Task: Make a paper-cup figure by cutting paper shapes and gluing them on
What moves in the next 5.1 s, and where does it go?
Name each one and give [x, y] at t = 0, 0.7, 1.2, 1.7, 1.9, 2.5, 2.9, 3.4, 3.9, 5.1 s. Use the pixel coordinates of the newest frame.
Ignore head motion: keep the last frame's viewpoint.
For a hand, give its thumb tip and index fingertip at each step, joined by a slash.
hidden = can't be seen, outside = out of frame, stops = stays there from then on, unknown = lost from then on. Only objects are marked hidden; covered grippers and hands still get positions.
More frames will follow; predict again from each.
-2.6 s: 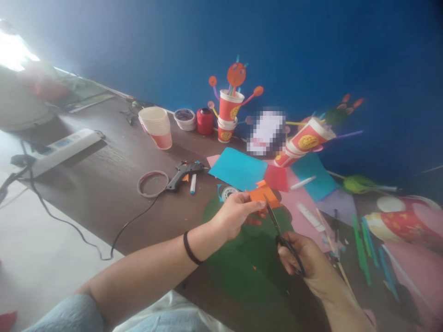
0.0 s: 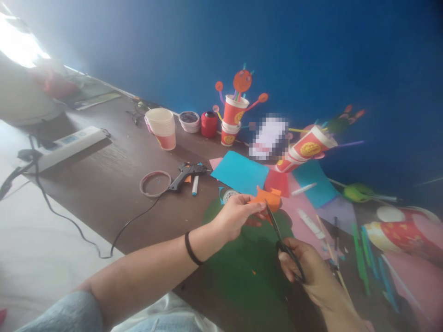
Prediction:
orange paper piece: [269, 199] [270, 199] [271, 201] [274, 205] [275, 204] [274, 206] [275, 206] [274, 206] [274, 206] [267, 203]

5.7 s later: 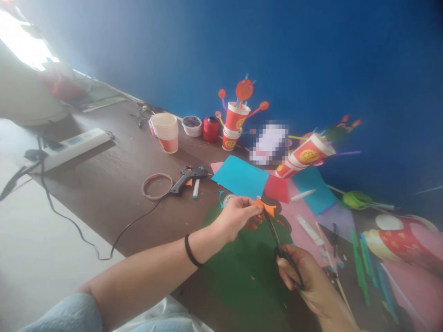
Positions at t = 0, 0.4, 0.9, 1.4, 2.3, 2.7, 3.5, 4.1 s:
orange paper piece: [268, 208] [268, 210] [270, 213] [268, 212] [266, 212] [261, 210] [257, 204] [257, 205]

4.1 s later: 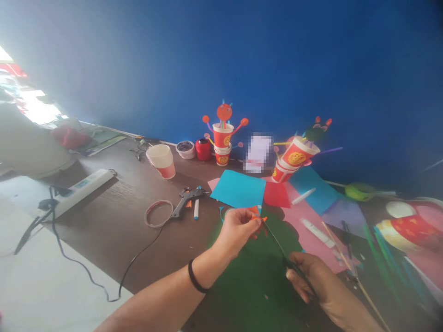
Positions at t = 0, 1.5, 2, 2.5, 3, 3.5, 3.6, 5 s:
black-handled scissors: [285, 257] [312, 236] [317, 236] [318, 238] [307, 235] [320, 231] [323, 228] [327, 239]
orange paper piece: [256, 217] [263, 232] [260, 223] [259, 223] [259, 223] [259, 223] [259, 223] [286, 215]
small orange paper circle: hidden hidden hidden [213, 289] [207, 281] hidden hidden [282, 237]
left hand: [261, 220]/[258, 224] [261, 228]/[262, 223] [244, 245]/[262, 240] [235, 242]/[236, 235] [205, 284]/[209, 285] [284, 247]/[286, 245] [289, 242]/[290, 235] [274, 212]/[264, 213]
right hand: [278, 267]/[297, 279] [304, 239]/[310, 260] [310, 241]/[314, 262] [307, 243]/[315, 263] [298, 243]/[306, 262] [310, 235]/[314, 255] [310, 234]/[315, 253] [307, 239]/[304, 237]

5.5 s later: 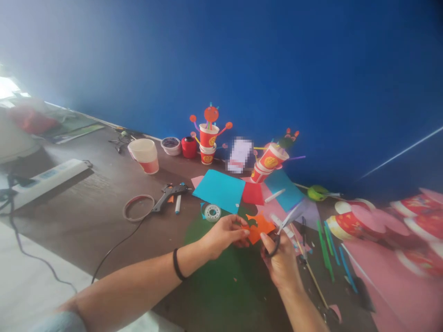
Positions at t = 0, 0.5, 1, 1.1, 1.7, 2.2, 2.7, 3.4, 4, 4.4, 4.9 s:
black-handled scissors: [276, 223] [265, 216] [263, 227] stops
orange paper piece: [260, 227] [241, 203] [255, 193] [253, 197] [251, 199] [252, 197] [252, 197] [254, 197] stops
left hand: [254, 232]/[247, 227] [247, 211]/[243, 218] [261, 204]/[252, 203] [261, 206]/[252, 206] [260, 208]/[251, 209] [260, 208]/[251, 210] [260, 208]/[251, 209] stops

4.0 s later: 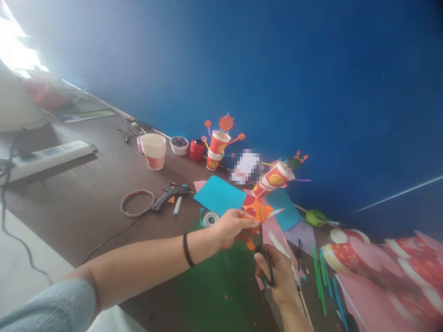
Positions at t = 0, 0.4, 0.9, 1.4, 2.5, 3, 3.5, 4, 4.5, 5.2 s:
orange paper piece: [260, 210] [261, 210] [262, 211] [264, 211] [265, 214] [264, 215] [265, 214] [265, 214] [263, 216] [263, 219]
left hand: [262, 223]/[256, 225] [263, 223]/[256, 225] [261, 221]/[255, 224] [261, 222]/[255, 224] [259, 218]/[255, 220] [258, 219]/[255, 220] [257, 219]/[255, 219] [257, 218]/[254, 219] [257, 217]/[253, 218] [256, 215]/[250, 218]

